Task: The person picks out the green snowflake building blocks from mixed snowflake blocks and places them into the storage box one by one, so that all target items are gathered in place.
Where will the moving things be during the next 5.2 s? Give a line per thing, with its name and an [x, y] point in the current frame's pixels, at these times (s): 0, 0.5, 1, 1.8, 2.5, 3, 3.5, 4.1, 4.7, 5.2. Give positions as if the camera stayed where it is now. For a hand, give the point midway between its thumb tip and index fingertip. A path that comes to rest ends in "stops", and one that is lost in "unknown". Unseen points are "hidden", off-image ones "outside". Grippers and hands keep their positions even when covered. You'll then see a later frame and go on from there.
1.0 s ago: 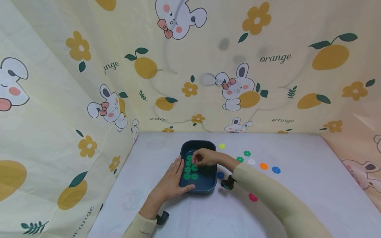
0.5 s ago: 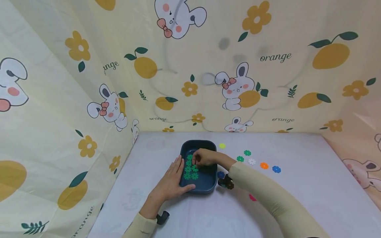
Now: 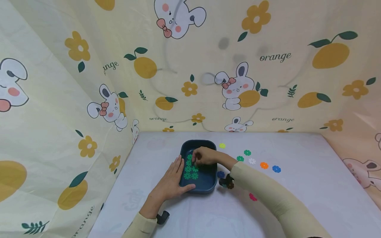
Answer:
green snowflake block: [240, 159] [240, 159] [240, 159] [240, 159] [229, 153] [213, 151] [199, 156] [196, 159] [196, 162] [196, 163]
right hand: [198, 162] [210, 152] [234, 152] [243, 159] [233, 151] [217, 149] [203, 154] [200, 156] stops

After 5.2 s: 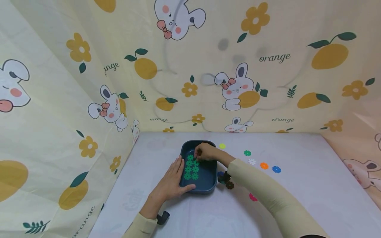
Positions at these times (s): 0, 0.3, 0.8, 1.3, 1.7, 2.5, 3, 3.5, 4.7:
green snowflake block: [248, 153] [248, 153] [248, 153] [248, 153] [247, 152] [245, 152] [228, 149] [206, 149] [197, 154]
right hand: [200, 158] [201, 154] [218, 147] [241, 147] [252, 151] [248, 152] [232, 148] [211, 147] [202, 152]

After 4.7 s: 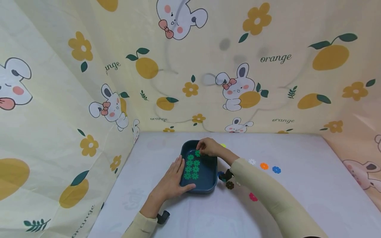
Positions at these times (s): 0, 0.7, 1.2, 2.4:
right hand: [202, 151] [201, 154] [201, 154] [253, 155]

